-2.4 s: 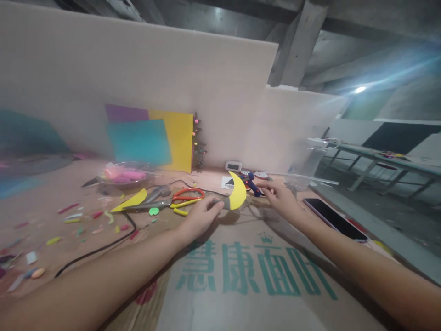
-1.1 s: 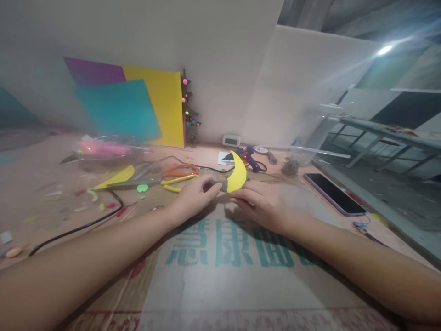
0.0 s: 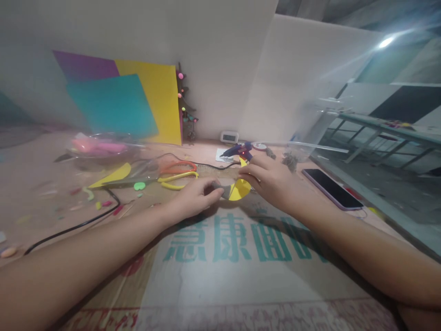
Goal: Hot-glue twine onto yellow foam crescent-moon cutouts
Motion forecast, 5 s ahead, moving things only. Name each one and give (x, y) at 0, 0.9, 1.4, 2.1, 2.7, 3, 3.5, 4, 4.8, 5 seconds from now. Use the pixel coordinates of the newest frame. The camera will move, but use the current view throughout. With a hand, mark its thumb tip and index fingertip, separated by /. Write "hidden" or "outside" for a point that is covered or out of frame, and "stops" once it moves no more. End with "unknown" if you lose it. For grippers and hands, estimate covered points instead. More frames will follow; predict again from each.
yellow foam crescent with twine-wrapped tip: (240, 188) (255, 200) (252, 182) (250, 180) (249, 185) (246, 181) (236, 168) stops
left hand: (224, 191)/(218, 198) (228, 204)/(223, 209) (225, 189)/(217, 198) (227, 191)/(226, 195) (230, 197)/(227, 201) (230, 194)/(226, 199) (225, 187)/(221, 189) (226, 189)/(218, 195) (226, 186)/(221, 185) (225, 186)/(220, 192)
right hand: (243, 172)/(241, 176) (249, 163)/(248, 166) (238, 180)/(232, 163) (239, 188)/(233, 183) (237, 189)/(232, 189) (239, 191)/(230, 187) (235, 182)/(238, 190) (232, 188)/(229, 190) stops

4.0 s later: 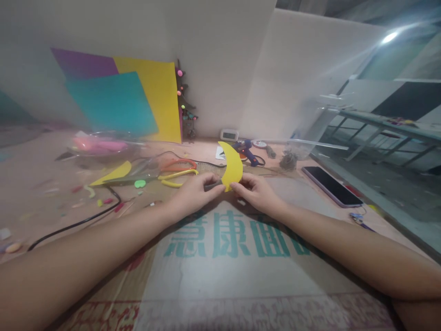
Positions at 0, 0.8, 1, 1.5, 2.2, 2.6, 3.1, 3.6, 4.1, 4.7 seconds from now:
yellow foam crescent with twine-wrapped tip: (234, 167) (237, 165) (236, 167) (242, 163) (245, 161) (245, 161) (245, 161) (243, 176) (228, 197) (226, 198)
left hand: (225, 186)/(218, 193) (225, 183)/(221, 182) (224, 184)/(219, 190) (221, 177)/(217, 187) (215, 169)/(216, 183) (220, 179)/(215, 188) (221, 179)/(217, 183) (215, 166)/(214, 184) (212, 169)/(208, 182) (211, 170)/(206, 184)
right hand: (231, 185)/(229, 187) (233, 182)/(233, 185) (232, 184)/(232, 187) (237, 174)/(241, 186) (239, 168)/(242, 183) (239, 170)/(242, 183) (239, 171)/(240, 181) (242, 178)/(238, 183) (246, 176)/(239, 159) (276, 187)/(268, 186)

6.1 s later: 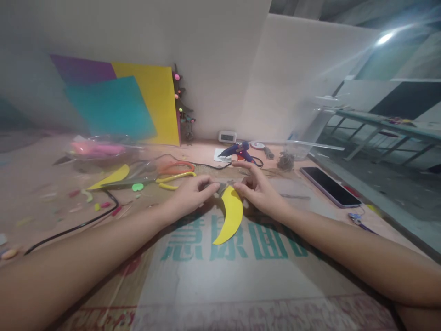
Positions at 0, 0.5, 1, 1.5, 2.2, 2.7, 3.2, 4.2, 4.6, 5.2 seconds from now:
yellow foam crescent with twine-wrapped tip: (233, 210) (231, 204) (234, 203) (233, 201) (233, 204) (233, 203) (231, 205) stops
blue hot glue gun: (238, 149) (238, 149) (238, 149) (238, 149) (239, 149) (245, 147) (264, 171) (257, 192) stops
short piece of brown twine: (233, 187) (229, 187) (229, 187) (233, 191) (234, 196) (233, 196) stops
left hand: (221, 184)/(213, 194) (218, 179)/(213, 189) (215, 178)/(209, 189) stops
right hand: (234, 185)/(232, 167) (230, 187)/(230, 191) (236, 184)/(238, 188) (250, 163)/(255, 167) (240, 161)/(243, 154) (242, 154)/(246, 157) (254, 178)/(253, 185) (248, 197)/(254, 200) stops

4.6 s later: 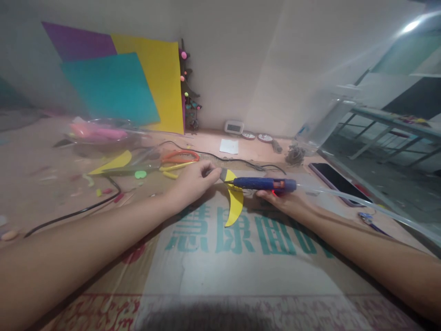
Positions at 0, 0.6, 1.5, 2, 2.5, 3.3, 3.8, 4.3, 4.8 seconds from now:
blue hot glue gun: (267, 186) (267, 185) (268, 183) (269, 182) (270, 180) (271, 178) (271, 177) (279, 162) (274, 140)

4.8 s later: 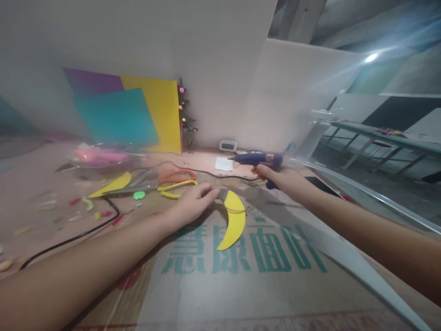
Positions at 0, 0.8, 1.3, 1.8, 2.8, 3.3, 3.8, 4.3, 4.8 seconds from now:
yellow foam crescent with twine-wrapped tip: (236, 217) (236, 217) (235, 214) (235, 217) (237, 226) (238, 229) (239, 228) (238, 213) (242, 221)
blue hot glue gun: (262, 160) (235, 158) stops
short piece of brown twine: (236, 211) (237, 210) (235, 208) (233, 200) (233, 199) (232, 199) (230, 201) hidden hidden
left hand: (221, 190)/(214, 202) (221, 189)/(216, 201) (220, 188)/(214, 200) (221, 191)/(214, 203) (225, 198)/(218, 209) (226, 201)/(216, 211) (227, 200)/(217, 210) (221, 189)/(215, 200) (230, 205)/(224, 203)
right hand: (258, 165)/(256, 171) (244, 164)/(245, 159) (241, 211)/(233, 190) (242, 196)/(241, 199) (240, 192)/(238, 194) (239, 193)/(236, 195) (237, 196)/(232, 196) (239, 197)/(242, 206) (236, 203)/(242, 214)

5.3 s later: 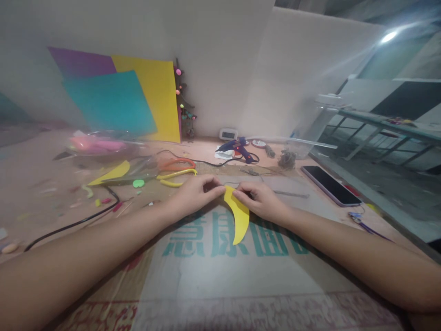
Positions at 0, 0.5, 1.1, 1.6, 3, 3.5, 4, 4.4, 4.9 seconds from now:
yellow foam crescent with twine-wrapped tip: (240, 211) (240, 213) (241, 214) (240, 209) (241, 201) (241, 205) stops
left hand: (225, 189)/(223, 192) (222, 183)/(222, 185) (224, 186)/(226, 187) (225, 186)/(223, 186) (222, 183)/(223, 173) (224, 184)/(219, 188) (222, 182)/(210, 196) (223, 183)/(216, 191) (221, 182)/(212, 193)
right hand: (233, 193)/(238, 203) (233, 195)/(237, 204) (234, 194)/(239, 204) (235, 189)/(242, 200) (236, 187)/(245, 197) (234, 191)/(242, 201) stops

